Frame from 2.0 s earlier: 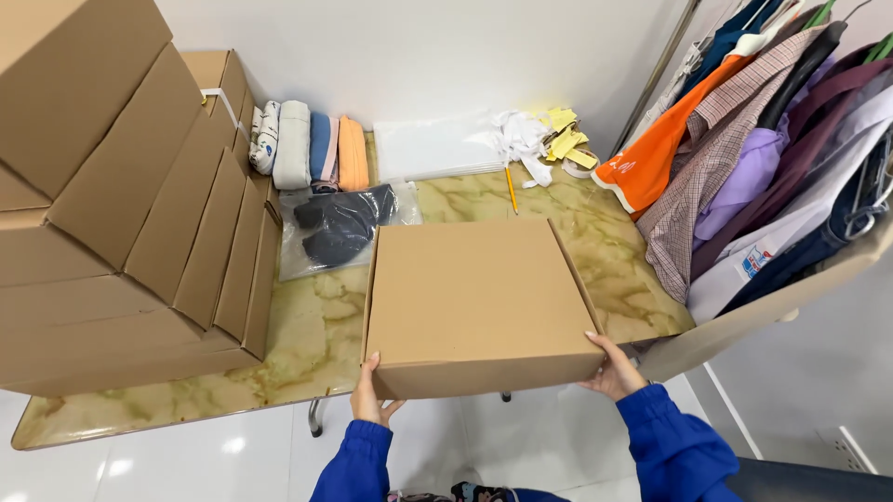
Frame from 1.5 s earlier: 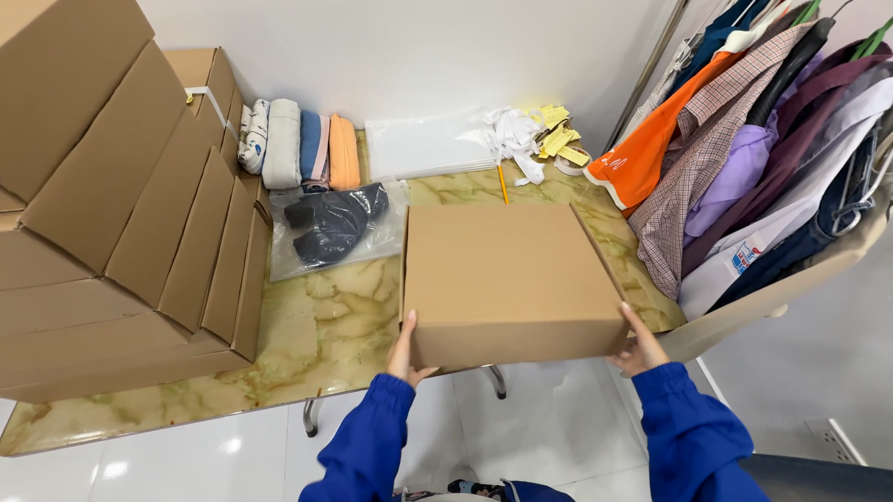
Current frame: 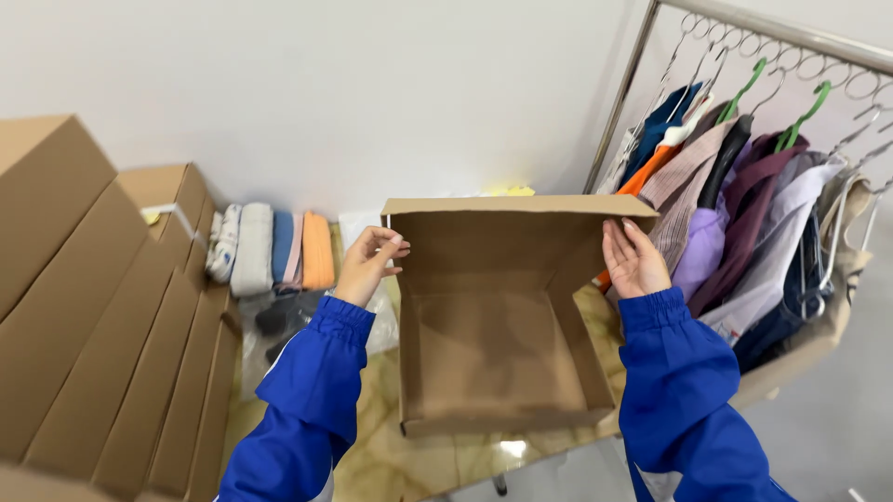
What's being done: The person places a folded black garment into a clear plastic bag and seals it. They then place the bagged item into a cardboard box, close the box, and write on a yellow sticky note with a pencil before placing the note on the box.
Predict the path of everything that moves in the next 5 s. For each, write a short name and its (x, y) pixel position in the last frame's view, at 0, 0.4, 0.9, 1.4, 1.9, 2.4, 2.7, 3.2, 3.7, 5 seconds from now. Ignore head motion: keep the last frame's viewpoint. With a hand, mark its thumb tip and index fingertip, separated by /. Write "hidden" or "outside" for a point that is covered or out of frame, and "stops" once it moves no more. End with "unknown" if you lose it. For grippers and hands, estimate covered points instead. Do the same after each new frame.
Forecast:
brown cardboard box with hinged lid: (500, 318) (504, 293) (491, 278) (483, 295) (491, 282) stops
black garment in clear plastic bag: (279, 323) (279, 323) (279, 323) (279, 323) (279, 323) (279, 323) (318, 316) (317, 301) (339, 247) (488, 330)
left hand: (400, 238)/(397, 237) (414, 208)/(393, 208) (390, 210)/(382, 211) (389, 245)/(379, 235) (349, 308)/(353, 306) (290, 361)/(272, 377) (301, 356)/(290, 394) (305, 315)/(301, 330) (341, 250)/(324, 251) (444, 365)/(424, 395)
right hand: (626, 224)/(624, 220) (615, 181)/(622, 183) (598, 172)/(599, 164) (582, 189)/(576, 184) (498, 237)/(491, 233) (434, 287)/(425, 285) (400, 312)/(396, 314) (358, 308)/(351, 340) (424, 245)/(406, 244) (590, 313)/(594, 300)

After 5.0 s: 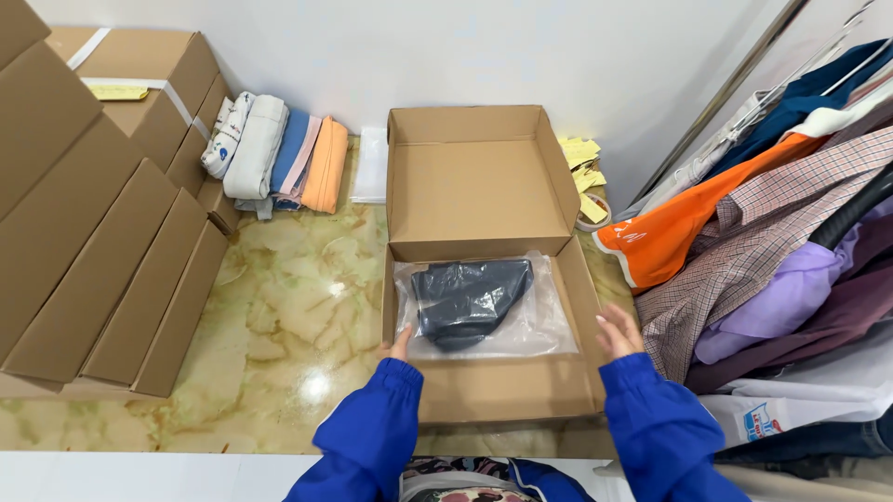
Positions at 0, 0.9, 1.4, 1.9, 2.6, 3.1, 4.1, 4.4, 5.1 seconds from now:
brown cardboard box with hinged lid: (486, 258) (467, 242) (460, 231) (370, 316) (356, 318) (364, 328) (355, 338) (356, 337) (363, 336)
left hand: (413, 322)/(389, 342) (396, 155)/(383, 170) (384, 235)/(362, 191) (288, 294)/(240, 260) (220, 331)/(213, 320) (203, 380)/(222, 368) (245, 383)/(239, 382) (245, 386)/(241, 387) (237, 396)/(237, 392)
right hand: (596, 315)/(609, 302) (574, 314)/(570, 290) (562, 306)/(561, 284) (512, 281)/(506, 270) (484, 315)/(494, 301) (482, 379)/(507, 359) (458, 387)/(481, 379) (457, 387)/(476, 381) (469, 378)/(488, 372)

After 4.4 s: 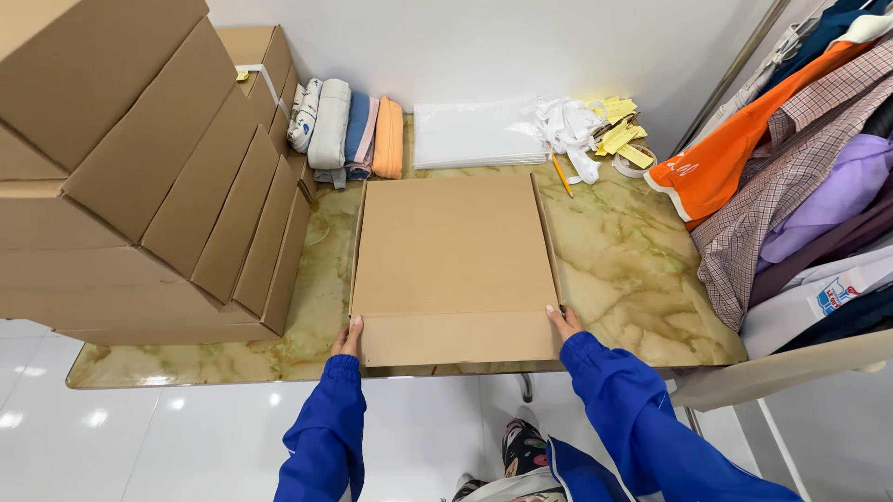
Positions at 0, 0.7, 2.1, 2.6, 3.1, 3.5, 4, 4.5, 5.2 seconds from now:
brown cardboard box with hinged lid: (452, 269) (453, 272) (454, 252) (424, 247) stops
left hand: (365, 312)/(353, 322) (361, 318)/(353, 323) (374, 297)/(347, 295) (388, 288)/(364, 270) (528, 208)/(515, 195) (542, 204)/(525, 189) (542, 208)/(529, 188) (524, 152)/(518, 143) (525, 154)/(522, 162)
right hand: (547, 303)/(558, 305) (549, 306)/(562, 305) (526, 324)/(527, 285) (533, 301)/(537, 279) (616, 244)/(613, 242) (580, 214)/(581, 206) (562, 196)/(566, 184) (561, 195)/(563, 193) (564, 185)/(570, 186)

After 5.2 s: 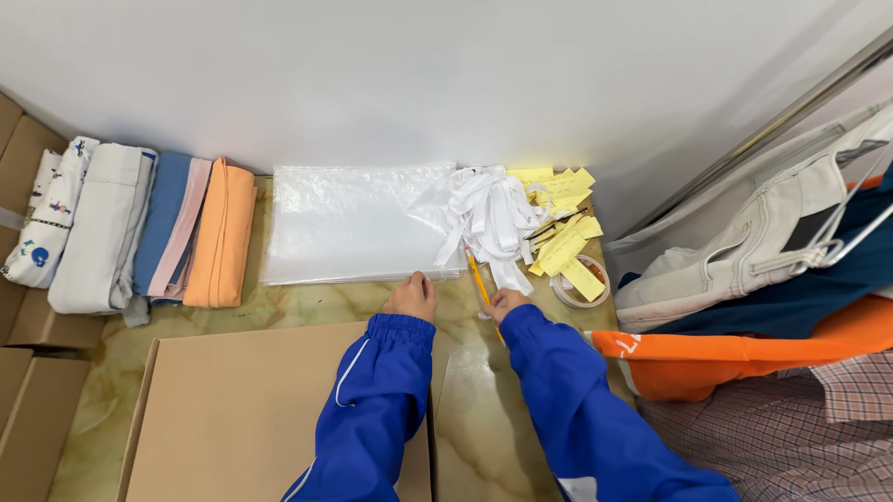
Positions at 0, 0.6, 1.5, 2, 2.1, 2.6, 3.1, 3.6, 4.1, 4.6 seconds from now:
yellow pencil: (483, 290) (574, 200) (560, 172) (562, 177) (578, 173) (537, 321) (536, 486) outside (538, 494) (541, 491)
yellow sticky note: hidden hidden hidden (539, 169) (552, 164) (485, 330) (450, 483) (479, 494) (483, 482) (479, 475)
left hand: (426, 281)/(424, 287) (425, 287)/(421, 296) (424, 290)/(423, 300) (420, 289)/(421, 301) (419, 290)/(420, 302) (446, 311)/(451, 311) (422, 479)/(434, 492) outside outside (442, 500)/outside
right hand: (485, 308)/(494, 306) (562, 200)/(561, 191) (544, 196)/(551, 175) (547, 190)/(555, 179) (556, 177)/(568, 174) (503, 313)/(527, 307) (502, 482)/(515, 467) (499, 478)/(542, 479) (498, 469)/(533, 471) (501, 465)/(539, 471)

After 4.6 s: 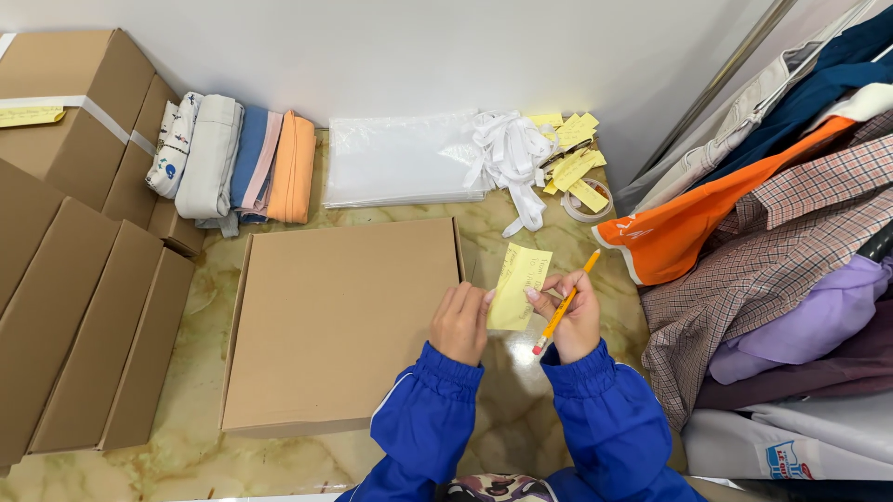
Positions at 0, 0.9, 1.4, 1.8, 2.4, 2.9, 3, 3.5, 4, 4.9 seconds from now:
yellow pencil: (567, 303) (569, 295) (480, 310) (417, 328) (399, 318) (363, 330) (367, 331) (378, 324) (365, 339) (370, 339)
yellow sticky note: (518, 287) (505, 302) (408, 295) (349, 314) (330, 313) (315, 319) (317, 331) (311, 327) (299, 336) (302, 338)
left hand: (491, 293)/(487, 307) (462, 285)/(469, 278) (379, 301)/(386, 310) (320, 318)/(328, 329) (298, 316)/(292, 324) (296, 312)/(289, 305) (295, 314)/(293, 308) (319, 340)/(311, 309) (305, 347)/(302, 322) (294, 343)/(298, 324)
right hand: (534, 288)/(564, 292) (522, 287)/(562, 286) (439, 292)/(471, 301) (379, 310)/(407, 322) (364, 305)/(391, 314) (323, 333)/(353, 332) (325, 328)/(358, 330) (336, 323)/(377, 318) (325, 321)/(361, 332) (329, 316)/(365, 326)

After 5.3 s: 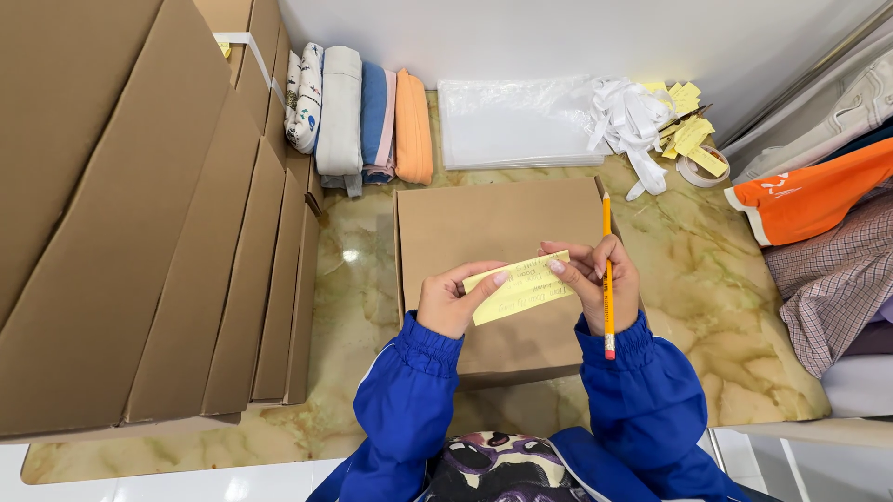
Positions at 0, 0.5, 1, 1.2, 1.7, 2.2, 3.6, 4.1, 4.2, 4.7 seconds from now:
yellow pencil: (608, 276) (618, 276) (608, 271) (608, 269) (606, 268) (585, 279) (596, 273) (579, 278) (578, 278) (597, 274)
left hand: (505, 278)/(502, 263) (528, 298)/(506, 257) (507, 275)/(495, 261) (506, 275)/(495, 261) (513, 278)/(503, 265) (520, 281)/(511, 271) (495, 282)/(496, 280) (503, 283)/(503, 281) (504, 283)/(503, 280) (489, 286)/(486, 285)
right hand: (553, 259)/(592, 265) (572, 240)/(607, 265) (550, 255)/(592, 264) (551, 252)/(592, 259) (548, 244)/(594, 262) (533, 258)/(575, 276) (544, 247)/(583, 270) (521, 259)/(563, 275) (520, 257)/(563, 275) (542, 242)/(581, 269)

